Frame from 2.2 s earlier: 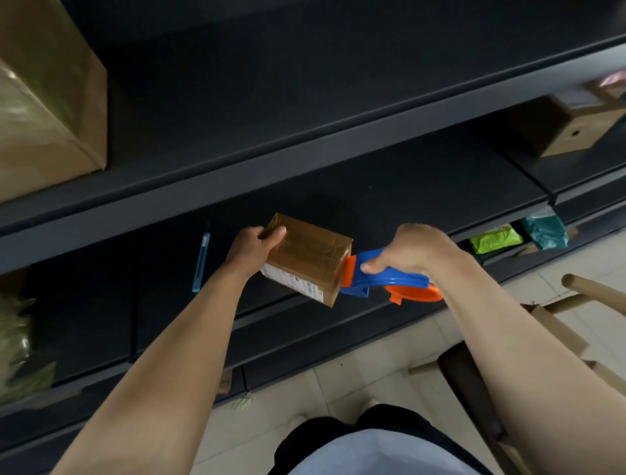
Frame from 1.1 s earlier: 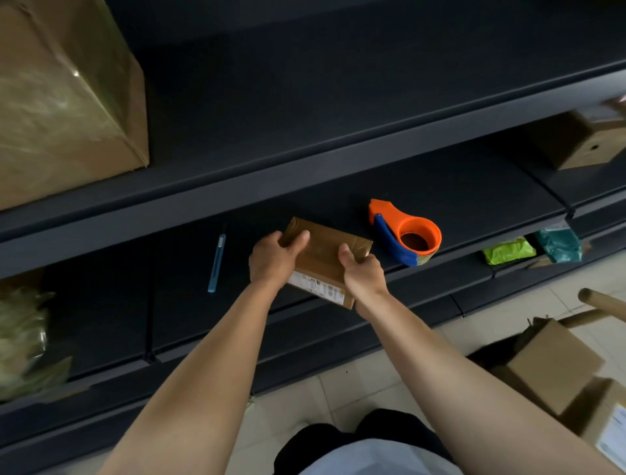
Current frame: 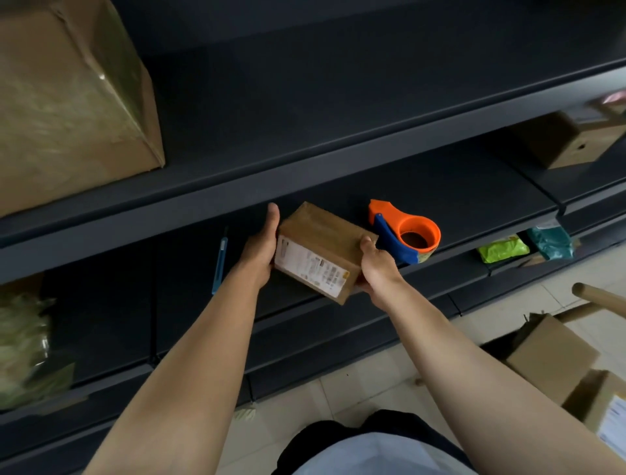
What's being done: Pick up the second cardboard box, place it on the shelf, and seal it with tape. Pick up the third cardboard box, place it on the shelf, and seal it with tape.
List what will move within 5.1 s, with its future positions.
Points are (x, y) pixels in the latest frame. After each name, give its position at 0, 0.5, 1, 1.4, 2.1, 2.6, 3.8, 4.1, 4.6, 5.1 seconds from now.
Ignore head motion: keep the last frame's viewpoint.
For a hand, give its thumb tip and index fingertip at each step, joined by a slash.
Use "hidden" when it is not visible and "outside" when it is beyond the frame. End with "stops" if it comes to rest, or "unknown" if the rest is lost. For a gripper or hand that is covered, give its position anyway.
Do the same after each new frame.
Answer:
small cardboard box with white label: (324, 252) (342, 243) (346, 242) (348, 243) (361, 301) (318, 90) (256, 54) stops
left hand: (278, 201)/(291, 228) (345, 271)/(315, 243) (350, 277)/(327, 250) (349, 282)/(320, 250) (351, 424)/(298, 337) (306, 222)/(186, 132) (222, 17)/outside (396, 62)/outside outside outside
right hand: (363, 236)/(355, 251) (377, 267)/(372, 265) (353, 275)/(368, 240) (357, 279)/(368, 245) (382, 409)/(420, 318) (346, 197)/(411, 82) (287, 1)/outside (431, 42)/outside outside outside

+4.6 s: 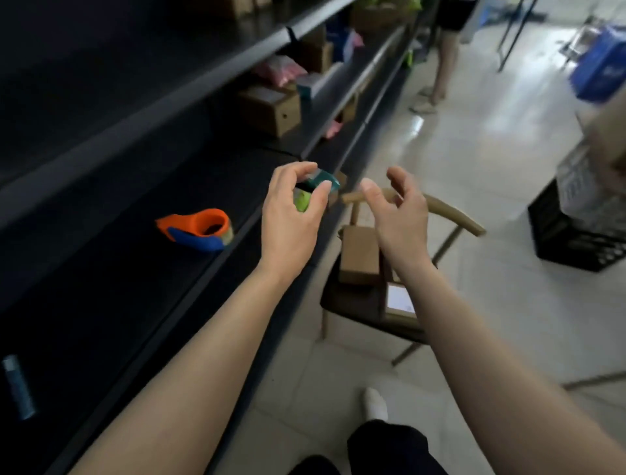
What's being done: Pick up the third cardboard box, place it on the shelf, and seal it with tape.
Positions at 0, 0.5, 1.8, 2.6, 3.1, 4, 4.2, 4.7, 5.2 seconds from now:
small cardboard box with torn flap: (400, 302) (400, 302) (369, 224) (139, 303) (103, 313) (109, 312) (112, 312) (112, 311) (107, 310)
left hand: (326, 183)/(319, 165) (409, 265)/(399, 257) (345, 215)/(337, 229) (91, 328)/(95, 344) (47, 335)/(53, 348) (76, 321)/(99, 294) (82, 322)/(101, 293) (82, 319)/(101, 292) (103, 307)/(117, 280)
right hand: (365, 179)/(387, 165) (434, 266)/(447, 266) (394, 216)/(394, 221) (167, 286)/(173, 283) (122, 293)/(141, 294) (100, 264)/(121, 277) (123, 277)/(131, 281) (122, 280)/(129, 277) (165, 236)/(160, 241)

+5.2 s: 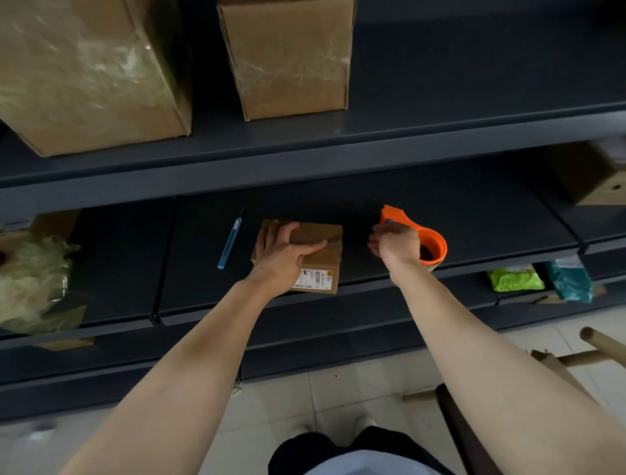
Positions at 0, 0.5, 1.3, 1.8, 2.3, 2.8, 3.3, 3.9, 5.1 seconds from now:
orange and blue tape dispenser: (416, 238) (401, 229) (383, 226) (407, 246) (395, 253) (393, 250) (404, 249) (416, 250) (409, 255)
left hand: (303, 252)/(326, 239) (307, 247)/(327, 241) (314, 202)/(318, 214) (307, 228)/(300, 236) (310, 230)/(297, 240) (292, 230)/(295, 221) (344, 238)/(303, 217) (340, 235)/(300, 217) (352, 245)/(310, 216)
right hand: (384, 233)/(376, 233) (407, 242)/(404, 245) (386, 210)/(404, 229) (395, 225)/(414, 221) (381, 231)/(401, 240) (379, 230)/(399, 235) (394, 228)/(416, 238) (405, 228)/(428, 239) (405, 232)/(429, 255)

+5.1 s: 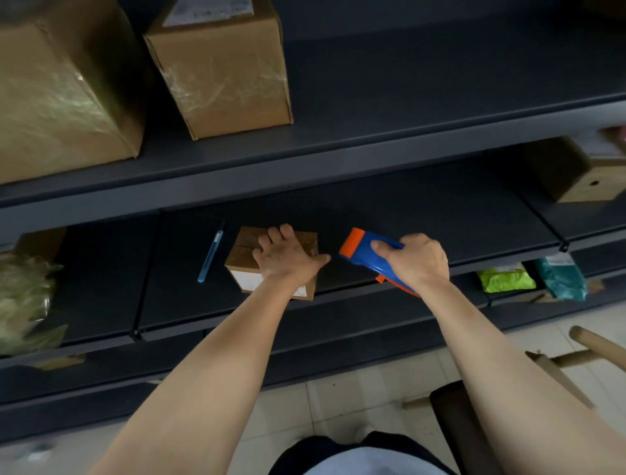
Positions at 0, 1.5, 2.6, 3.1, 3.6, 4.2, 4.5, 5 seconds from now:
orange and blue tape dispenser: (383, 261) (371, 275) (373, 262) (357, 266) (355, 264) (382, 295) (357, 294) (375, 270)
small cardboard box with torn flap: (274, 262) (272, 251) (281, 255) (282, 255) (279, 253) (282, 255) (281, 247) (297, 243)
left hand: (326, 254)/(284, 226) (331, 248)/(340, 258) (257, 206)/(259, 216) (253, 220)/(252, 216) (260, 209)/(260, 209) (299, 234)/(278, 208) (328, 262)/(286, 228) (303, 216)/(298, 232)
right hand: (375, 238)/(399, 261) (374, 259)/(377, 274) (364, 249)/(395, 264) (346, 251)/(369, 267) (343, 249)/(363, 264) (372, 287)/(386, 298) (347, 276)/(364, 290) (363, 249)/(380, 271)

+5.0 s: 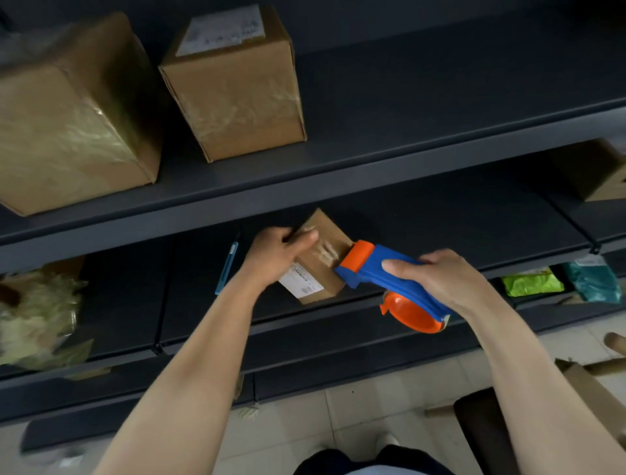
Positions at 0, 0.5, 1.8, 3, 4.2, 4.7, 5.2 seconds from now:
orange and blue tape dispenser: (394, 284) (353, 268) (333, 283) (368, 318) (366, 322) (353, 288) (394, 312)
small cardboard box with torn flap: (313, 258) (298, 271) (294, 274) (296, 268) (292, 263) (294, 275) (297, 269)
left hand: (318, 230)/(313, 245) (289, 237)/(296, 226) (279, 234)/(281, 249) (331, 266)/(283, 240) (331, 285)/(305, 292) (289, 233)/(286, 252) (294, 224)/(280, 243)
right hand: (382, 263)/(400, 284) (335, 240)/(369, 259) (320, 263)/(353, 274) (353, 295)/(370, 312) (354, 300)/(374, 320) (340, 261)/(372, 282) (377, 285)/(396, 308)

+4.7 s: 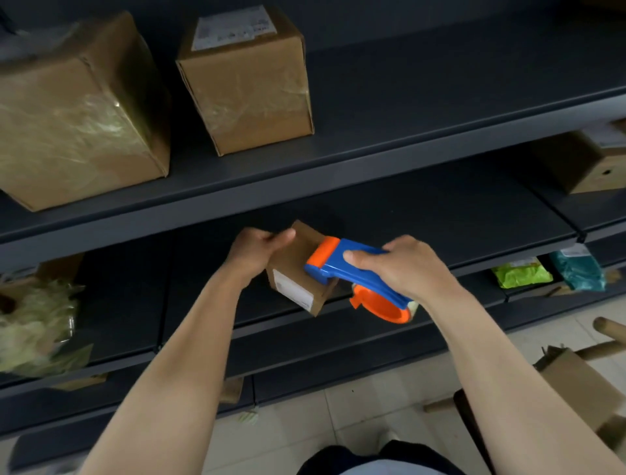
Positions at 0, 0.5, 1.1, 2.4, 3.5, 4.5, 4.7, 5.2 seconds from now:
orange and blue tape dispenser: (360, 277) (401, 299) (367, 285) (379, 293) (405, 233) stops
small cardboard box with torn flap: (300, 268) (302, 263) (309, 271) (303, 269) (310, 269) (311, 267) (310, 267) (307, 255)
left hand: (294, 228)/(290, 247) (297, 220)/(283, 239) (319, 239)/(298, 245) (285, 239)/(282, 250) (294, 239)/(283, 256) (280, 234)/(277, 250) (268, 235)/(275, 252) (272, 246)/(288, 259)
right hand: (347, 252)/(378, 272) (382, 274)/(401, 295) (356, 261)/(381, 282) (359, 278)/(393, 286) (320, 248)/(336, 253) (339, 250)/(351, 247) (339, 250)/(350, 246) (354, 253)/(349, 262)

